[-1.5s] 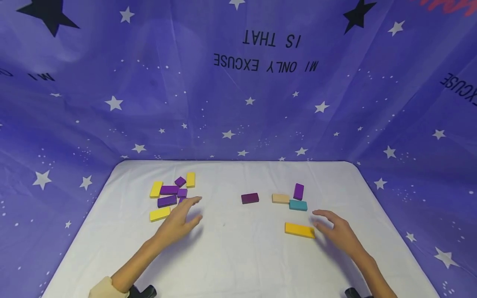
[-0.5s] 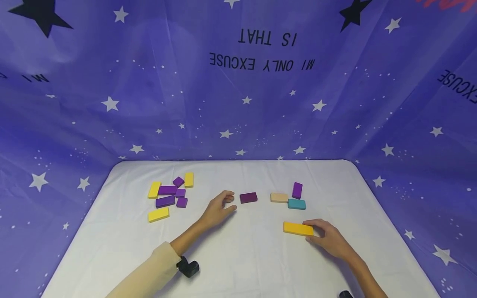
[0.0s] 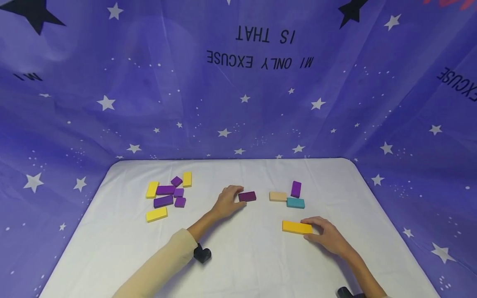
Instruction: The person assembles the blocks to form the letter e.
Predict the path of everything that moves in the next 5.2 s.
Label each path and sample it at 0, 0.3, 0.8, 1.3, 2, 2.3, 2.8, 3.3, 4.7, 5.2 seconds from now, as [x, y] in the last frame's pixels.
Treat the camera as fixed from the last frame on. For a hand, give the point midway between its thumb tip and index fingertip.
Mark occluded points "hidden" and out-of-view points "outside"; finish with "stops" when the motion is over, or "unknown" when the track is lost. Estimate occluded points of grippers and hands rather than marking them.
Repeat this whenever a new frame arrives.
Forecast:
dark plum block: [247, 196] [246, 196] [239, 203] [228, 212] [222, 216] stops
long orange-yellow block: [297, 228] [297, 227] [297, 227] [297, 227] [297, 227] [297, 227] [281, 221] [263, 217] [246, 216] [246, 216]
left hand: [243, 197] [245, 197] [237, 204] [226, 213] [220, 218] stops
right hand: [302, 230] [302, 229] [301, 230] [301, 230] [300, 229] [301, 230] [286, 224] [267, 219] [249, 218] [249, 217]

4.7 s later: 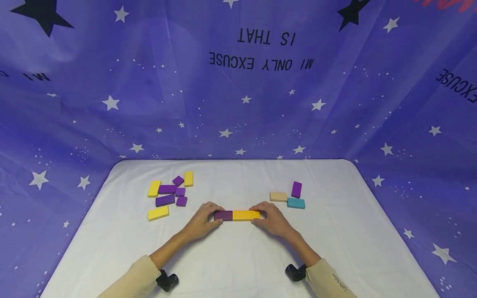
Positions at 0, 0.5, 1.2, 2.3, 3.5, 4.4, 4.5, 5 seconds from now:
teal block: [296, 203] [296, 203] [296, 203] [296, 203] [296, 203] [296, 205] [296, 206] [283, 203]
left hand: [222, 217] [222, 217] [222, 216] [225, 229] unknown
right hand: [250, 217] [250, 217] [250, 217] [250, 217] [282, 205] [302, 209] [301, 210] [288, 207]

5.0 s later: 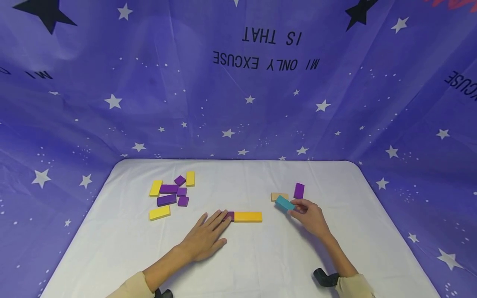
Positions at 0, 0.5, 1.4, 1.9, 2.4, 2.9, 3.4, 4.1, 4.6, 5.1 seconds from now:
teal block: [285, 204] [267, 202] [261, 202] stops
natural wood block: [279, 196] [279, 196] [279, 196] [279, 196] [279, 196] [279, 196] [279, 196] [280, 197] [278, 195] [263, 190]
right hand: [290, 209] [270, 207] [263, 208] [263, 209] [263, 209] [263, 209] [268, 206] [283, 200] [281, 199] [267, 194]

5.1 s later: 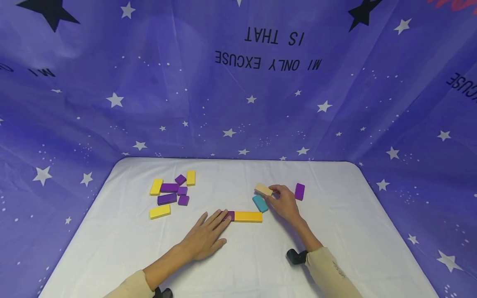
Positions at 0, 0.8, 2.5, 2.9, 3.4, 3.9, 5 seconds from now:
natural wood block: [264, 190] [249, 188] stops
right hand: [267, 194] [252, 191] [250, 195] [251, 193] [275, 188] [299, 193] [298, 196]

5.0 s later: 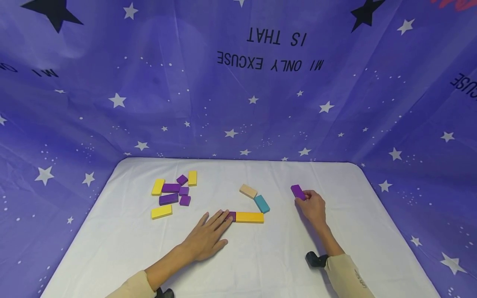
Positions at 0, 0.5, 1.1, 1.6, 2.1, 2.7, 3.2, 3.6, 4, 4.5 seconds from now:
purple rectangular block: [299, 193] [282, 187] [259, 181] [242, 179] [234, 182] [231, 185] stops
right hand: [300, 197] [284, 190] [262, 183] [245, 180] [236, 182] [233, 185] stops

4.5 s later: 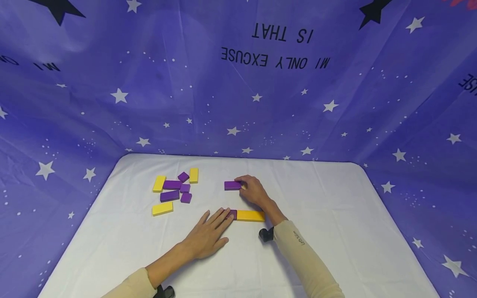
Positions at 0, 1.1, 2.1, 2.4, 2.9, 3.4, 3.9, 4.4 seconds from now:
right hand: [237, 185] [248, 190] [260, 206] stops

